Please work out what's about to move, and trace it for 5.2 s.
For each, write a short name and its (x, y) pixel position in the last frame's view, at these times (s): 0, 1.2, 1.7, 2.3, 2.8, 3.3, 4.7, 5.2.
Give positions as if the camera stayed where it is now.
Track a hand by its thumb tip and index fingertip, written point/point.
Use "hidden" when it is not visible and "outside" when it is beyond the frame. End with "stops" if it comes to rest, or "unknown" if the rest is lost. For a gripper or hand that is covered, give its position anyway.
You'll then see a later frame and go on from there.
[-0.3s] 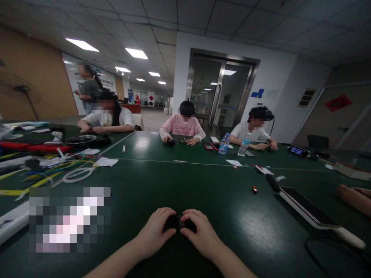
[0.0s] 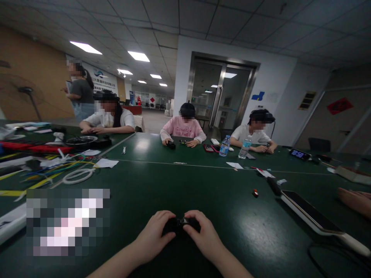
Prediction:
right hand: (186, 227)/(184, 219) (200, 215)/(199, 206) (183, 235)/(179, 225) (183, 238)/(178, 228) (185, 237)/(181, 222) (184, 236)/(181, 223) (186, 234)/(182, 221) (183, 237)/(179, 223)

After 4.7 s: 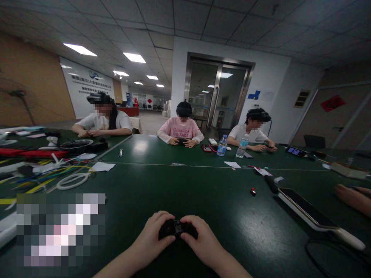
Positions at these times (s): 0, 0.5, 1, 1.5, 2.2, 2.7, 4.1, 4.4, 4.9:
left hand: (170, 239)/(175, 221) (169, 238)/(175, 221) (170, 239)/(175, 224) (170, 238)/(175, 224) (169, 238)/(174, 224) (170, 234)/(173, 215) (177, 243)/(178, 225) stops
right hand: (184, 236)/(180, 223) (181, 239)/(177, 225) (181, 239)/(176, 226) (183, 237)/(178, 224) (184, 235)/(179, 223) (185, 231)/(180, 221) (180, 240)/(175, 229) stops

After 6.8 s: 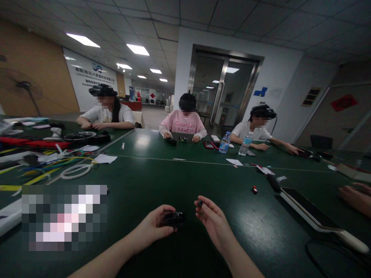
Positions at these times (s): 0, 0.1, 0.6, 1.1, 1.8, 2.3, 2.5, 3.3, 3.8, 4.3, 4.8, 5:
tiny dark plug-in piece: (200, 204) (200, 203) (202, 204) (195, 207) (175, 214) hidden hidden hidden hidden hidden hidden hidden
right hand: (203, 205)/(200, 198) (203, 204)/(200, 197) (204, 203)/(200, 197) (197, 208)/(194, 203) (178, 227)/(174, 220) (181, 229)/(175, 222) (181, 229)/(176, 219) (181, 228)/(178, 216) (181, 228)/(178, 215) (181, 227)/(176, 219) (182, 227)/(177, 214) (182, 226)/(177, 216)

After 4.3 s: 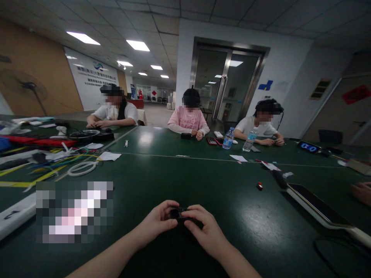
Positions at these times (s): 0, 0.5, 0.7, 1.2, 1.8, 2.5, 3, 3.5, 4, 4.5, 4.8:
right hand: (186, 223)/(181, 215) (187, 222)/(182, 210) (187, 222)/(182, 211) (187, 222)/(183, 210) (188, 221)/(181, 215) (186, 225)/(181, 216) (186, 227)/(181, 214) stops

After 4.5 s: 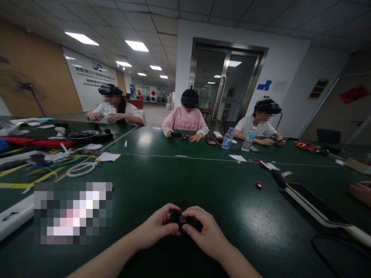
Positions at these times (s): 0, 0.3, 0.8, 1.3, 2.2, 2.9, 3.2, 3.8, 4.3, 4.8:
tiny dark plug-in piece: hidden hidden hidden hidden (202, 202) (202, 203) (198, 204) (182, 209) hidden hidden
left hand: (180, 228)/(181, 214) (180, 228)/(181, 214) (180, 232)/(183, 212) (180, 230)/(182, 211) (177, 226)/(179, 207) (178, 229)/(180, 207) (178, 228)/(181, 207) (179, 228)/(181, 208) (178, 221)/(179, 209) (179, 224)/(180, 208)
right hand: (185, 227)/(181, 218) (185, 229)/(181, 219) (184, 234)/(181, 223) (185, 228)/(183, 219) (203, 203)/(201, 195) (203, 203)/(202, 197) (198, 208)/(198, 199) (184, 225)/(181, 216) (187, 224)/(180, 210) (188, 221)/(181, 217)

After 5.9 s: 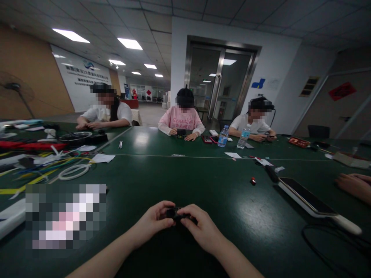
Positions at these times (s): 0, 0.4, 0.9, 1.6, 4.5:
left hand: (174, 222)/(176, 207) (174, 222)/(176, 206) (174, 219)/(175, 206) (174, 218)/(175, 206) (165, 247)/(168, 230)
right hand: (183, 220)/(176, 215) (184, 219)/(178, 211) (184, 219)/(177, 213) (184, 219)/(178, 210) (184, 222)/(183, 203)

